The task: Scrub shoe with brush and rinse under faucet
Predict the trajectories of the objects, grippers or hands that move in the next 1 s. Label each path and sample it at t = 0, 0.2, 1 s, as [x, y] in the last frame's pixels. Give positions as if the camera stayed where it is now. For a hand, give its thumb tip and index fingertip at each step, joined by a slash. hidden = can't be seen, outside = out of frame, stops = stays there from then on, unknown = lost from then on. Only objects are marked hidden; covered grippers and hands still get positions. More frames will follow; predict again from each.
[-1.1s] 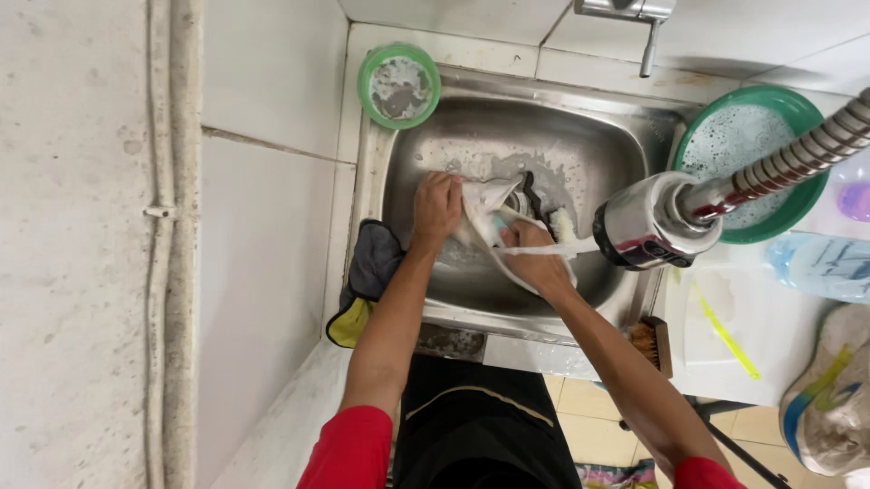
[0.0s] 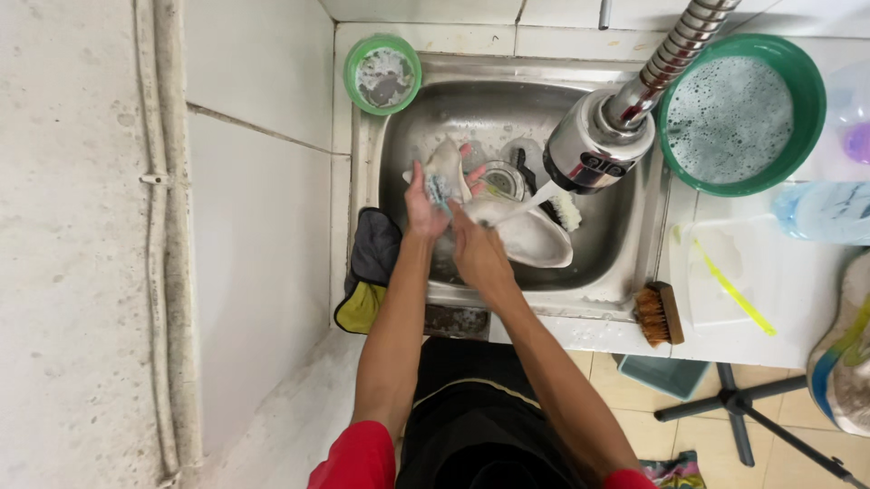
light blue scrub brush: [440, 198] [433, 196] [569, 213]
left hand: [420, 158]/[445, 148] [418, 158]/[447, 159] [505, 206]/[500, 222]
right hand: [458, 234]/[447, 207] [451, 236]/[447, 206] [477, 202]/[466, 217]

